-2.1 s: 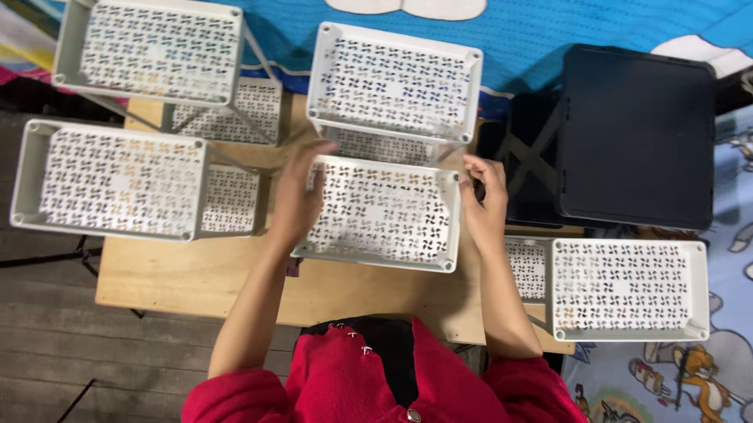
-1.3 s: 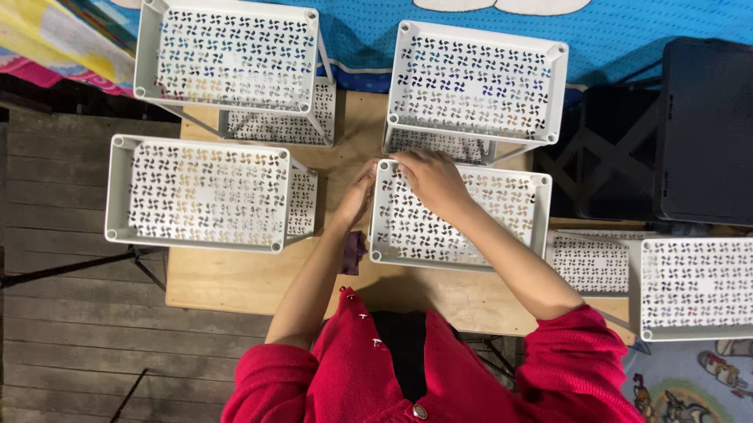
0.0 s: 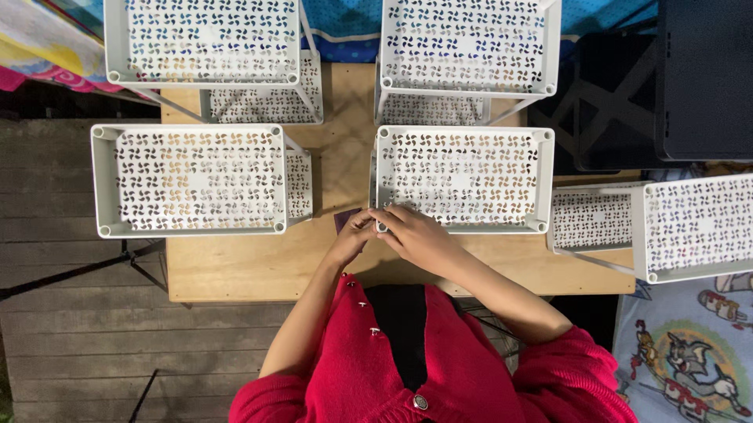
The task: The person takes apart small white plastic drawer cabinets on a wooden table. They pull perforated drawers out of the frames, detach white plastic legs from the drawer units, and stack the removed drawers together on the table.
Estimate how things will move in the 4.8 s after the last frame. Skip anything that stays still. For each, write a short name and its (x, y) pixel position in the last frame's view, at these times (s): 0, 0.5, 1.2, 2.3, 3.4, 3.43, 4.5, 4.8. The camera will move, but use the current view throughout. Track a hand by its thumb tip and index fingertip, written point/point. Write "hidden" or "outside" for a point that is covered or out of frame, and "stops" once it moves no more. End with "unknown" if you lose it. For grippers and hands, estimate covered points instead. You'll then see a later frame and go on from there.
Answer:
white perforated plastic tray: (464, 180) (460, 178) (444, 183) (427, 159) (456, 231) (455, 232) (425, 242) (422, 240)
left hand: (385, 223)/(392, 213) (373, 219)/(380, 202) (363, 201)/(359, 181) (351, 187)/(340, 168) (371, 245)/(365, 229) (371, 247)/(364, 231) (370, 247)/(372, 238) (369, 241)/(366, 231)
right hand: (381, 238)/(373, 211) (376, 231)/(369, 210) (523, 229)/(534, 198) (509, 200)/(510, 176) (531, 228)/(538, 209) (528, 230)/(535, 212) (478, 234)/(478, 214) (473, 230)/(478, 208)

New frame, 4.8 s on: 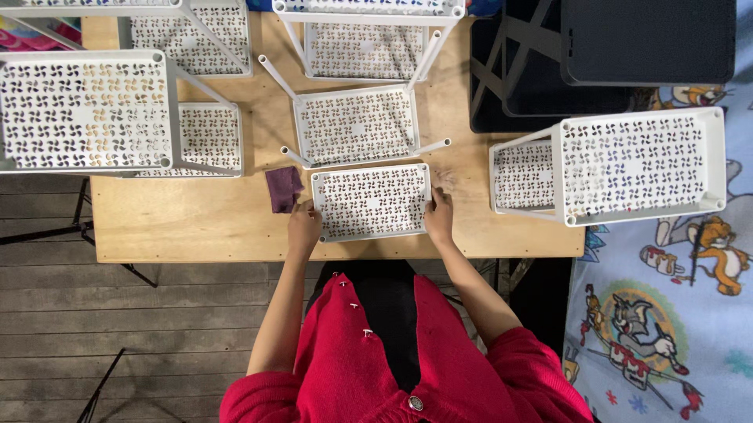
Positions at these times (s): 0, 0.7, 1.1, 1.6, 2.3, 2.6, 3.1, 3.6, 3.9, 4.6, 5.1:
white plastic tube leg: (432, 147) (432, 147) (432, 147) (432, 147) (417, 140) (418, 144) (428, 147) (434, 139) (429, 110) (428, 79) (440, 82)
white plastic tube leg: (424, 60) (424, 60) (424, 60) (424, 60) (424, 60) (424, 60) (424, 60) (424, 60) (424, 60) (435, 82) (441, 67)
left hand: (318, 204)/(316, 194) (308, 160)/(308, 150) (321, 193)/(314, 181) (316, 180)/(299, 164) (393, 196)/(402, 148) (392, 189)/(398, 149) (366, 177)/(389, 159) (378, 174)/(386, 155) (396, 154)/(400, 116) (407, 165)/(411, 112) (405, 167)/(409, 113)
right hand: (427, 193)/(432, 170) (416, 158)/(416, 152) (424, 180)/(427, 160) (403, 160)/(423, 133) (393, 127)/(390, 131) (394, 134)/(391, 136) (406, 133)/(402, 133) (416, 124)/(414, 115) (416, 95)/(436, 71) (409, 67)/(405, 72) (412, 67)/(406, 70)

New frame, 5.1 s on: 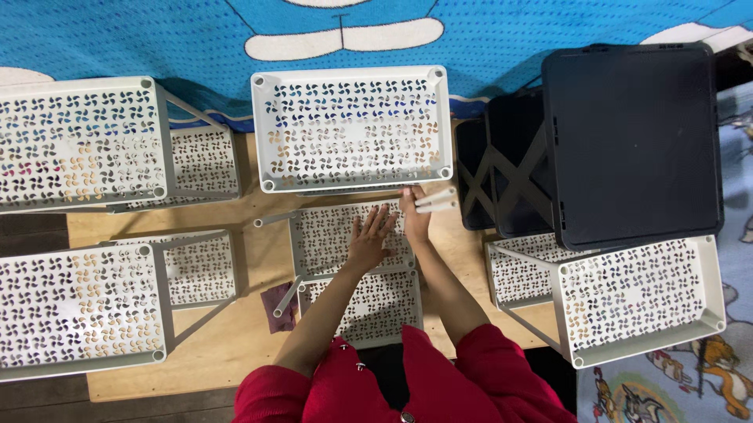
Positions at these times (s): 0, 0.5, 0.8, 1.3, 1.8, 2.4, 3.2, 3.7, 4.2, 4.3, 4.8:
white plastic tube leg: (434, 208) (414, 233) (399, 242) (347, 291) (351, 291) (348, 288) (366, 283) stops
white plastic tube leg: (434, 196) (423, 241) (404, 243) (354, 286) (353, 289) (346, 284) (361, 279) stops
white plastic tube leg: (287, 297) (287, 297) (287, 297) (287, 297) (287, 297) (287, 297) (284, 294) (271, 301) (271, 301) (269, 300) (274, 296)
left hand: (402, 254)/(402, 204) (390, 242)/(393, 201) (354, 252)/(362, 232) (314, 293)/(310, 284) (329, 296)/(336, 275) (322, 286)/(320, 271) (302, 274)/(295, 254) (298, 244)/(299, 222) (303, 250)/(304, 222) stops
right hand: (402, 174)/(396, 175) (392, 215)/(393, 215) (396, 241)/(396, 237) (366, 289)/(361, 274) (359, 283)/(348, 269) (365, 281)/(360, 262) (328, 271)/(332, 248) (277, 258)/(282, 259) (282, 248)/(287, 268) (281, 249)/(287, 267) (288, 244)/(290, 262)

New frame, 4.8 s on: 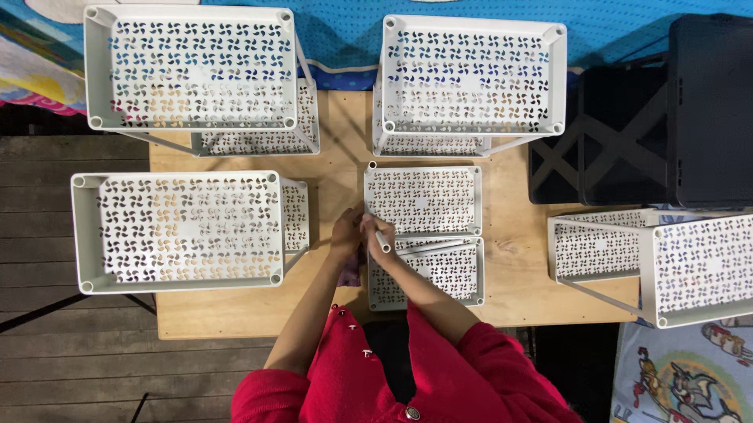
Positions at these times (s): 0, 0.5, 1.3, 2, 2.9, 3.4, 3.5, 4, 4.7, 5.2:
white plastic tube leg: (428, 251) (428, 251) (428, 251) (428, 251) (428, 251) (426, 256) (425, 257) (423, 261) (417, 265) (420, 257)
white plastic tube leg: (380, 239) (364, 203) (366, 182) (366, 196) (362, 235) (411, 266) (417, 266) (428, 255) (422, 250) (421, 249)
white plastic tube leg: (372, 168) (369, 170) (365, 172) (362, 174) (397, 249) (412, 258) (418, 255) (428, 251) (422, 245) (422, 244)
left hand: (370, 213)/(370, 191) (371, 191)/(356, 159) (361, 182)/(359, 179) (363, 181)/(359, 179) (358, 180)/(354, 172) (392, 250)/(388, 229) (406, 273)/(406, 241) (396, 264)/(412, 240) (364, 262)/(357, 243) (357, 266)/(357, 251)
right hand: (360, 204)/(358, 222) (360, 172)/(366, 153) (347, 155)/(353, 170) (349, 169)/(348, 161) (377, 228)/(373, 218) (428, 264)/(422, 251) (428, 265)/(424, 251) (431, 257)/(433, 239) (466, 253)/(469, 229) (476, 257)/(478, 231)

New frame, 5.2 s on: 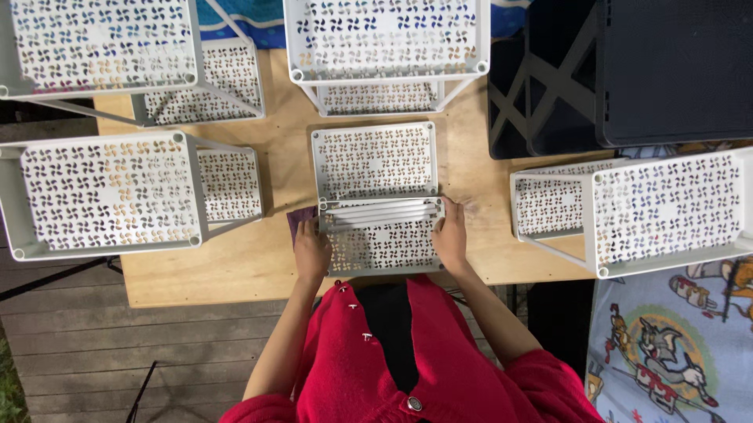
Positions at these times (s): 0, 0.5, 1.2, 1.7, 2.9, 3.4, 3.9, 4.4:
white perforated plastic tray: (381, 235) (379, 197) (374, 167) (385, 167) (386, 164) (385, 163) (390, 166) (392, 162)
white plastic tube leg: (381, 220) (376, 183) (372, 152) (383, 152) stops
white plastic tube leg: (380, 215) (375, 177) (372, 146) (383, 146) stops
white plastic tube leg: (379, 210) (374, 171) (371, 140) (382, 140) stops
white plastic tube leg: (379, 206) (374, 165) (371, 135) (382, 135) stops
left hand: (321, 232)/(320, 216) (315, 195)/(315, 181) (315, 162)/(311, 147) (328, 168)/(323, 148) (358, 165)/(357, 133) (346, 162)/(345, 128) (334, 173)/(322, 147) (335, 168)/(315, 144)
right hand: (442, 218)/(442, 191) (444, 179)/(442, 150) (433, 144)/(437, 122) (441, 153)/(454, 122) (420, 146)/(438, 118) (434, 158)/(443, 122) (440, 175)/(457, 130) (445, 174)/(461, 132)

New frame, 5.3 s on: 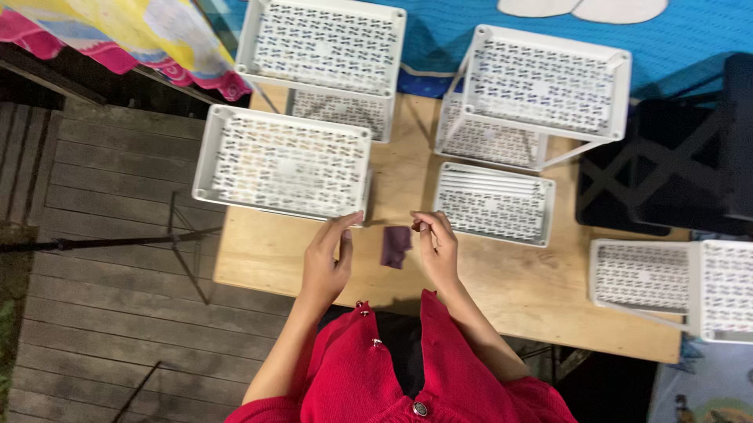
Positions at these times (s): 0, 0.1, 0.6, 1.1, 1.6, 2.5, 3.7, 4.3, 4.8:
white perforated plastic tray: (284, 163) (284, 163) (284, 163) (302, 167) (298, 162) (292, 163) (297, 162) (287, 161) (285, 162)
left hand: (347, 233)/(358, 214) (317, 228)/(326, 209) (312, 230)/(314, 193) (338, 227)/(348, 217) (338, 228)/(348, 222) (331, 228)/(348, 214) (242, 205)/(255, 216) (237, 137)/(254, 127) (259, 145)/(272, 150)
right hand: (423, 226)/(414, 217) (406, 224)/(399, 212) (373, 228)/(379, 205) (391, 230)/(397, 200) (395, 221)/(398, 194) (386, 231)/(402, 213) (288, 222)/(269, 208) (278, 208)/(273, 183) (333, 146)/(335, 126)

